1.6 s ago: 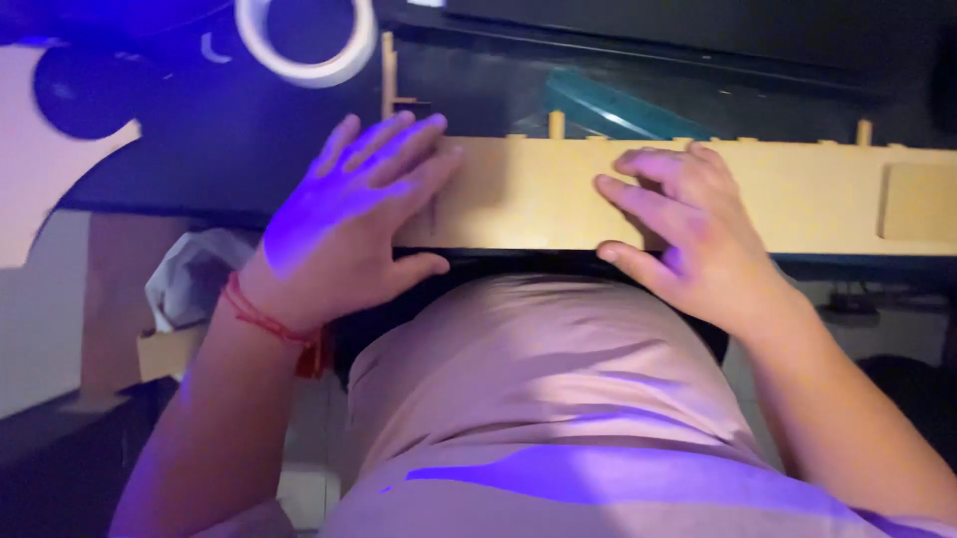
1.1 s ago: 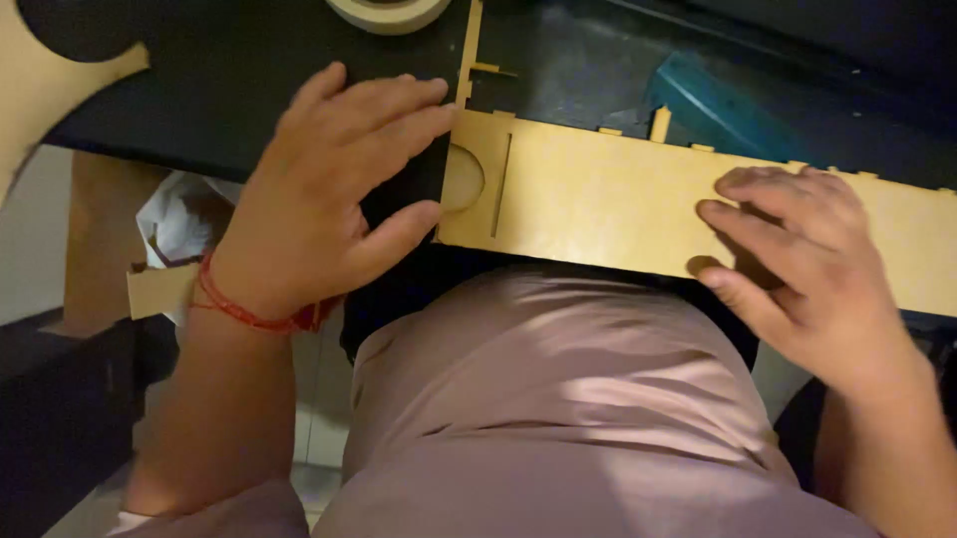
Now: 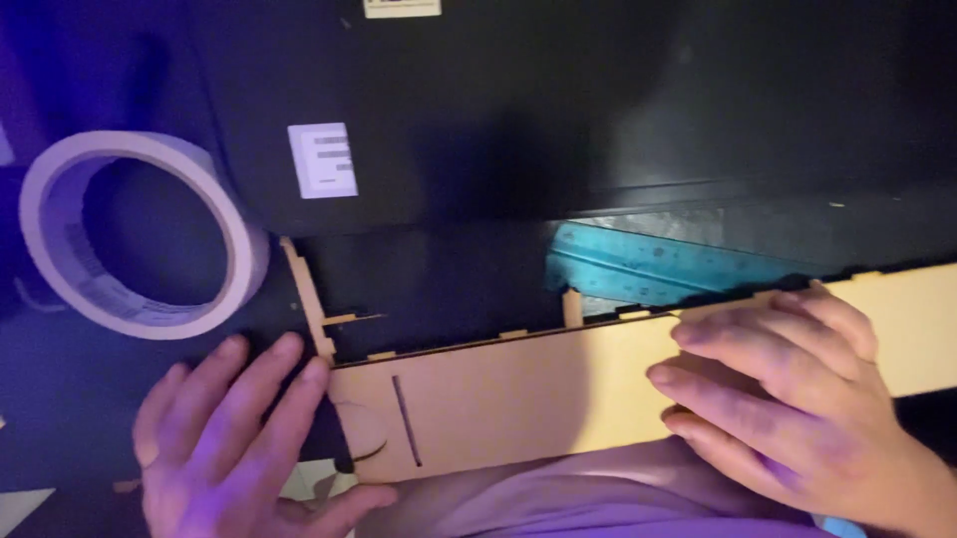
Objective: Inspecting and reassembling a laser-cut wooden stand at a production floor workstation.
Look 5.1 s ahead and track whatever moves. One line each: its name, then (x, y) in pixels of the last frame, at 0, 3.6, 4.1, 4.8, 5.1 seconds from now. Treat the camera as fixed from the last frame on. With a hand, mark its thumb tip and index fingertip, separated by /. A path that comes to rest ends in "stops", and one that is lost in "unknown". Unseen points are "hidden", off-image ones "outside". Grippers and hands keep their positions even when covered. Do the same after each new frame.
slotted wooden stand panel engraved Carniceria: (501, 400) outside outside outside outside
small wooden piece engraved Mamá Te Amo: hidden outside (944, 376) (552, 464) (476, 438)
left hand: (392, 488)/(317, 366) outside outside outside outside
right hand: (665, 405)/(656, 379) outside unknown

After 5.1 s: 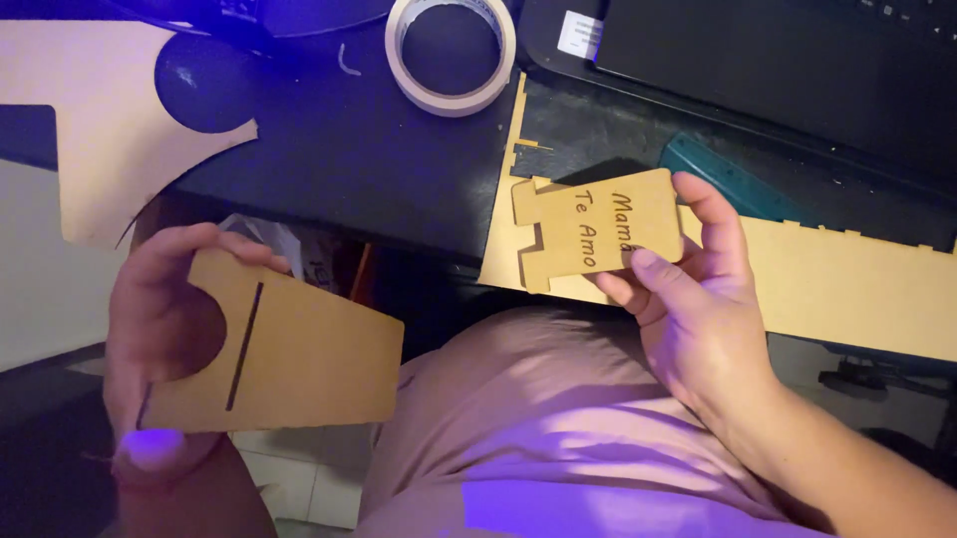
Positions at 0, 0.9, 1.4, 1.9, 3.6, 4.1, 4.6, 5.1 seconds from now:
long wooden board with tabbed edge: (785, 276) (785, 276) (785, 276) (785, 276) (847, 196) (854, 293) (833, 305) (809, 317)
slotted wooden stand panel engraved Carniceria: (281, 351) (576, 359) (741, 392) (768, 398) outside (953, 344) outside outside
small wooden piece engraved Mamá Te Amo: (606, 227) (570, 236) (570, 236) (570, 236) hidden hidden (642, 325) (647, 347)
thin wooden offcut strip: (517, 120) (517, 120) (517, 120) (517, 120) (452, 170) (468, 171) (484, 173) (539, 180)
left hand: (175, 440)/(209, 231) (463, 489)/(429, 225) (609, 348)/(680, 316) (741, 414)/(712, 408) (685, 153)/(678, 167) (579, 299)/(643, 248) (607, 330)/(664, 313) (604, 339)/(676, 325)
right hand: (633, 258)/(676, 185) (797, 397)/(711, 299) (930, 456)/(924, 342) (893, 466)/(864, 467) outside outside outside outside

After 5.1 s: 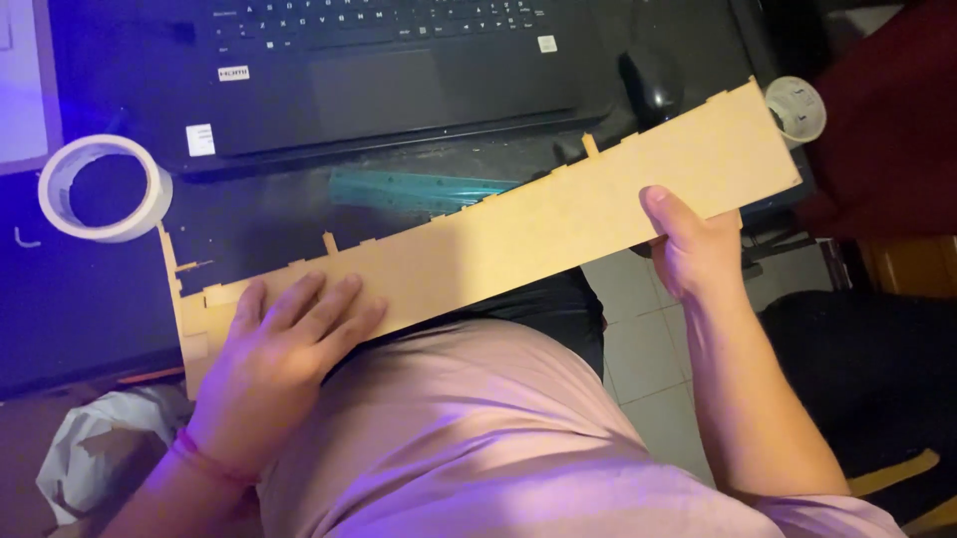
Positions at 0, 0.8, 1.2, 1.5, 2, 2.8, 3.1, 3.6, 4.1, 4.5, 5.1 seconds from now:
long wooden board with tabbed edge: (493, 250) (473, 243) (481, 237) stops
slotted wooden stand panel engraved Carniceria: (721, 221) (659, 217) stops
small wooden piece engraved Mamá Te Amo: (209, 341) (231, 322) (276, 306) stops
brown packing tape roll: (792, 111) (781, 119) (756, 102) (772, 105) stops
black computer mouse: (650, 85) (650, 85) (650, 85) (650, 85) (646, 68) (654, 62) (653, 64) stops
thin wooden offcut strip: (169, 254) (189, 241) (205, 220) stops
left hand: (325, 347)/(377, 307) (352, 334)/(394, 294) (373, 325)/(392, 284) (373, 332)/(390, 296) (312, 407)/(333, 382) (306, 379)/(309, 359) stops
right hand: (652, 188)/(659, 147) (803, 136)/(832, 102) (741, 112)/(777, 63) (685, 81)/(706, 30) (628, 77)/(638, 34) (640, 80)/(654, 28) (638, 79)/(654, 31) (637, 80)/(652, 38) stops

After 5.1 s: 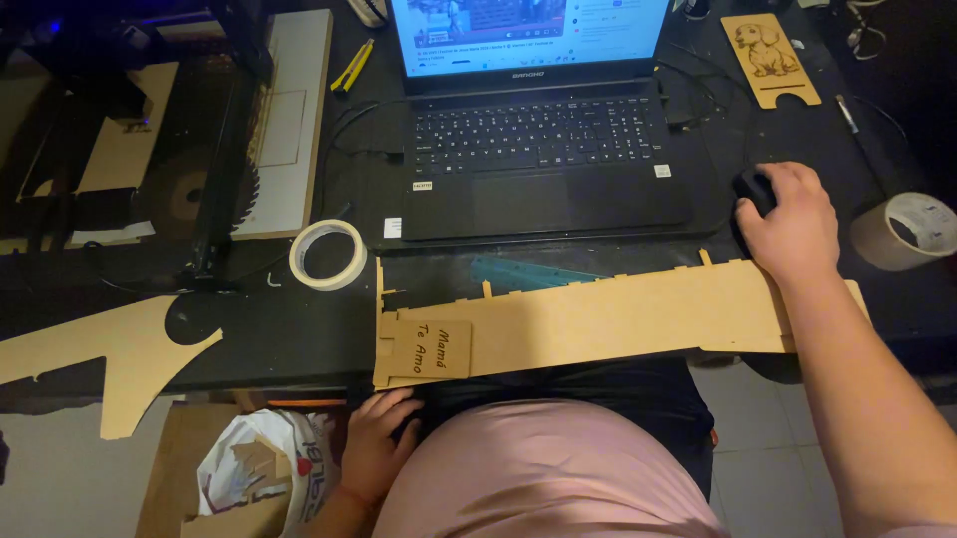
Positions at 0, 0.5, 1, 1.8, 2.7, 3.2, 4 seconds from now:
thin wooden offcut strip: (378, 281) (378, 281) (378, 281) (378, 281) (378, 281) (376, 294) (387, 299)
left hand: (416, 421)/(422, 404) (417, 422)/(422, 405) (418, 421)/(422, 406) (377, 398)/(410, 390) (336, 341)/(343, 337) (348, 299)/(358, 307) (376, 300)/(374, 289)
right hand: (745, 202)/(759, 169) (746, 201)/(759, 169) (746, 203)/(761, 168) (737, 255)/(731, 221) (608, 377)/(597, 343) (406, 431)/(385, 364) (380, 414)/(359, 343)

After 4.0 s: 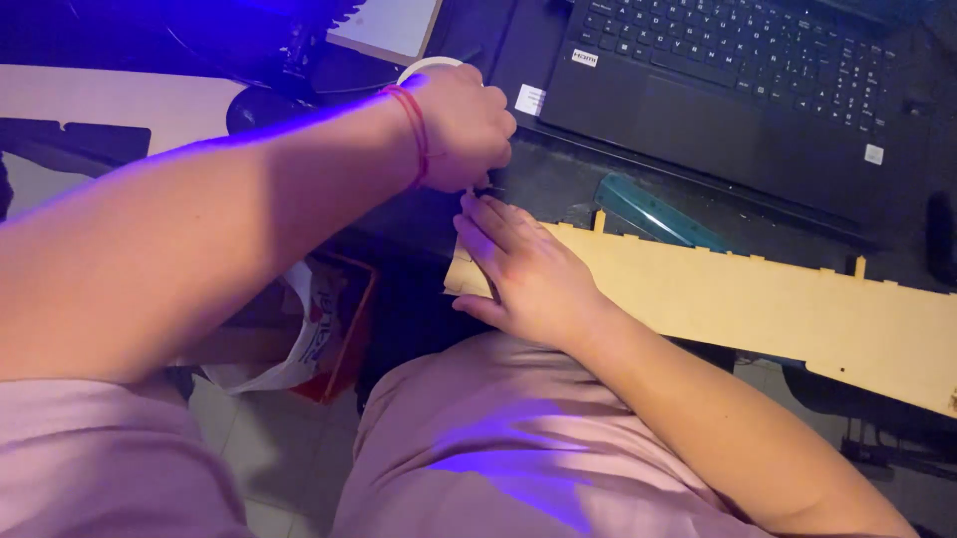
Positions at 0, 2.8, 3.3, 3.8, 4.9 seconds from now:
long wooden board with tabbed edge: (718, 299) (718, 299) (718, 299) (718, 299) (692, 322)
slotted wooden stand panel engraved Carniceria: (894, 366) (894, 366) (894, 366) (894, 366) outside
small wooden piece engraved Mamá Te Amo: (471, 269) (471, 269) (471, 269) (471, 269) (542, 251)
right hand: (456, 306)/(459, 221) outside outside outside outside

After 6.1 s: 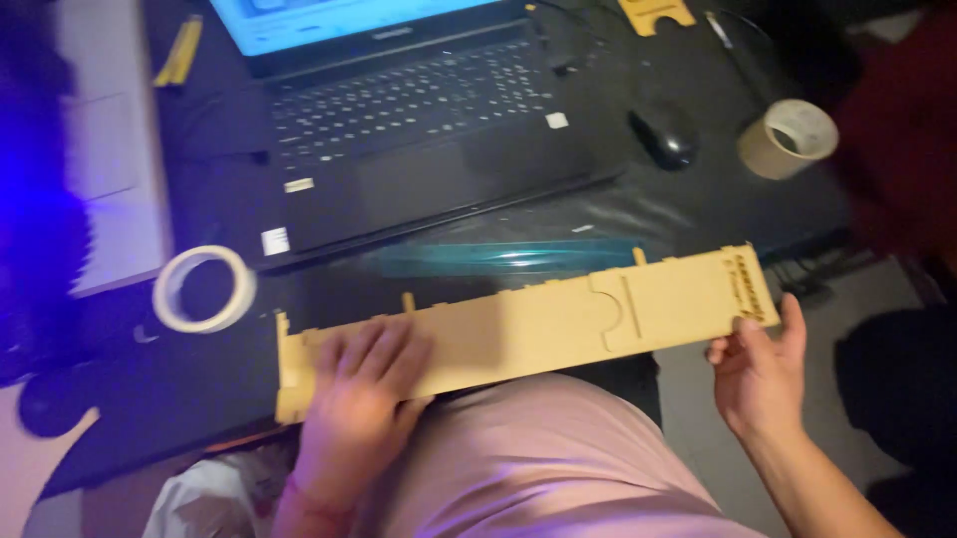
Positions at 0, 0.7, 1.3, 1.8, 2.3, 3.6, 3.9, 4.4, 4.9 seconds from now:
long wooden board with tabbed edge: (523, 329) (530, 337) (541, 341) (526, 304) (505, 287) stops
slotted wooden stand panel engraved Carniceria: (683, 302) (695, 316) (696, 326) (680, 280) (659, 244) stops
small wooden piece engraved Mamá Te Amo: (304, 381) (317, 340) stops
teal plastic ruler: (508, 259) (530, 261) (535, 263) (581, 288) (490, 398) (736, 165) (953, 128) (842, 157) (813, 159)
left hand: (430, 399)/(428, 341) (468, 284)/(465, 273) (474, 271)/(482, 251) (468, 329)/(460, 339) (413, 457)/(415, 433) (352, 404)/(345, 350) (356, 425)/(352, 393) (351, 424)/(346, 392) (357, 425)/(355, 393)
right hand: (740, 322)/(780, 298) (677, 341)/(662, 371) (675, 351)/(664, 384) (662, 301)/(659, 317) (657, 289)/(646, 303) (936, 254)/(898, 288) outside (854, 253)/(854, 250) (860, 235)/(865, 208)

